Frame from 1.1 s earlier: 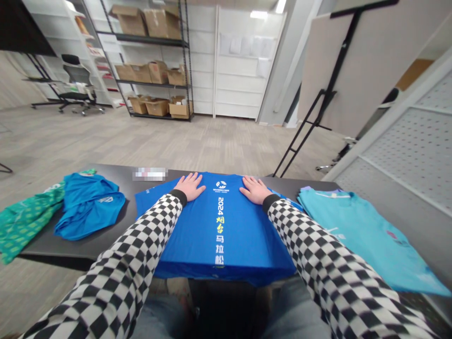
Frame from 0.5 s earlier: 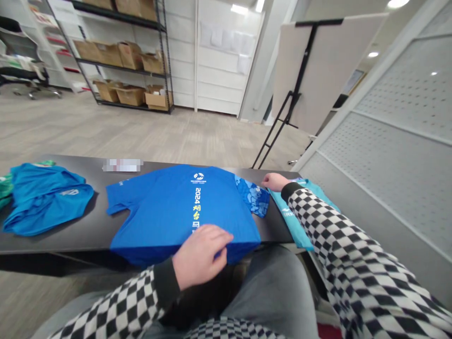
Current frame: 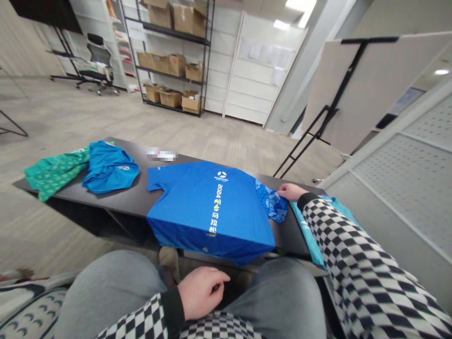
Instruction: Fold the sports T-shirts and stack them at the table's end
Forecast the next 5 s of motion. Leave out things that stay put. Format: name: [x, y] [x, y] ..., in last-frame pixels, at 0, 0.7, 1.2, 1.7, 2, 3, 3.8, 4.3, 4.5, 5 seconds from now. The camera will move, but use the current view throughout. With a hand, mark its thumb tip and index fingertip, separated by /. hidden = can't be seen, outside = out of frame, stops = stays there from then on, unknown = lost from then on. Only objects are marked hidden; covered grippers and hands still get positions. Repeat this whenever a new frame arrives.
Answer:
royal blue marathon T-shirt: [214, 209] [198, 209] [195, 207] [195, 206] [197, 205] stops
left hand: [221, 288]/[231, 283] [218, 290]/[228, 288] [221, 276]/[225, 278] [233, 261]/[236, 259] [246, 254]/[240, 255] [229, 242]/[224, 248] [218, 242]/[218, 249] [207, 257]/[203, 258] [213, 262]/[205, 264] [226, 251]/[218, 263]
right hand: [278, 193]/[281, 195] [216, 161]/[219, 159] [215, 165]/[213, 165] [228, 181]/[225, 175] [228, 180]/[225, 174] [228, 180]/[225, 174] [231, 179]/[228, 172] [234, 179]/[228, 173] [238, 180]/[233, 171] [236, 176]/[235, 174]

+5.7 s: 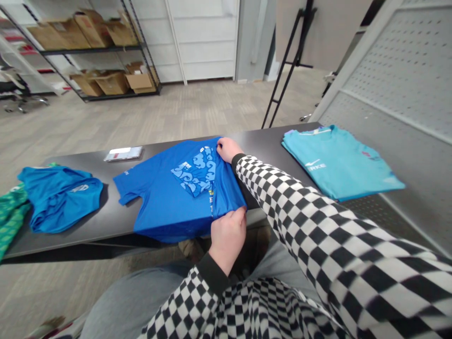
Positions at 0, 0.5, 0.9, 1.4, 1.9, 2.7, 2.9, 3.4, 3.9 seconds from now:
royal blue marathon T-shirt: [188, 190] [187, 189] [187, 190] [191, 189] [193, 186] [203, 188] [206, 188] [202, 191] [201, 193]
left hand: [241, 216]/[244, 211] [243, 212]/[245, 213] [247, 210]/[248, 215] [255, 213]/[259, 212] [212, 201]/[215, 188] [190, 193]/[192, 193] [193, 193]/[196, 184] [190, 192]/[195, 188] [185, 191]/[188, 189]

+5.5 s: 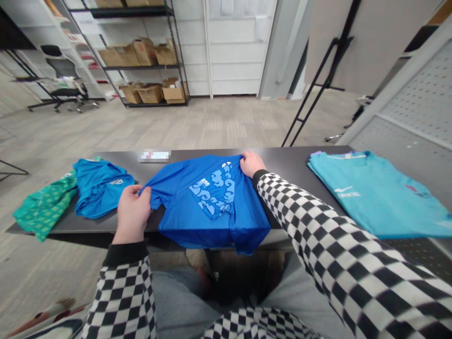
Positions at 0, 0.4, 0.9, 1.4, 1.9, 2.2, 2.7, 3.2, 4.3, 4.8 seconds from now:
royal blue marathon T-shirt: [210, 201] [210, 200] [229, 207] [228, 203] [228, 202] [229, 203] [230, 204] [229, 203] [232, 204] [233, 204]
left hand: [150, 188]/[143, 188] [158, 183]/[145, 169] [233, 180]/[235, 176] [204, 163]/[204, 165] [191, 179]/[193, 178] [183, 239]/[181, 236] [202, 237]/[198, 245] [202, 235]/[197, 244] [247, 200]/[248, 202] [244, 207]/[244, 194]

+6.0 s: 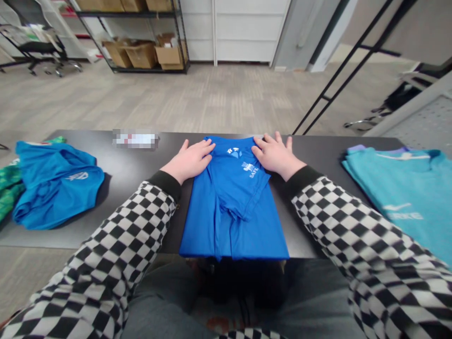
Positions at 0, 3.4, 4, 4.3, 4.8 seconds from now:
left hand: [210, 156]/[217, 146] [211, 157]/[212, 150] [202, 150]/[208, 145] [197, 149]/[204, 143] [201, 147]/[207, 141]
right hand: [252, 147]/[253, 139] [269, 122]/[258, 106] [263, 149]/[253, 145] [265, 149]/[254, 144] [267, 143]/[258, 138]

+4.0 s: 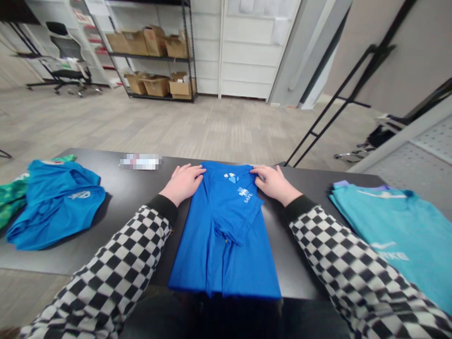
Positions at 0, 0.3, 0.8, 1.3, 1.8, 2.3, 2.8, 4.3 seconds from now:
left hand: [201, 176]/[206, 171] [196, 174]/[203, 169] [200, 173]/[206, 167] [222, 195]/[227, 184] [225, 195]/[232, 187] [225, 194]/[230, 186] [227, 197]/[232, 187] [199, 183]/[205, 180]
right hand: [257, 178]/[248, 173] [258, 178]/[249, 173] [260, 173]/[253, 168] [258, 170]/[251, 169] [256, 178]/[259, 183] [258, 195]/[262, 193] [257, 186]/[258, 184] [254, 229]/[250, 229]

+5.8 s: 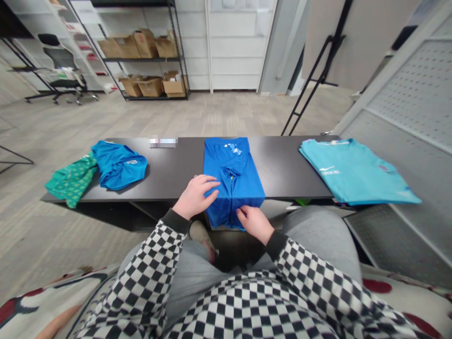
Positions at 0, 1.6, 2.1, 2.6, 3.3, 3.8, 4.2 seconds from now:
royal blue marathon T-shirt: [232, 183] [226, 190] [230, 198] [232, 204] [233, 182] [230, 184] [231, 186]
left hand: [217, 193]/[220, 187] [224, 239]/[222, 232] [218, 234]/[219, 233] [221, 260]/[215, 244] [209, 195]/[217, 191] [213, 144]/[209, 147] [210, 144]/[207, 146]
right hand: [237, 211]/[240, 221] [242, 240]/[241, 233] [261, 240]/[256, 237] [268, 251]/[262, 239] [268, 190]/[262, 187] [242, 144]/[244, 146] [247, 142]/[250, 146]

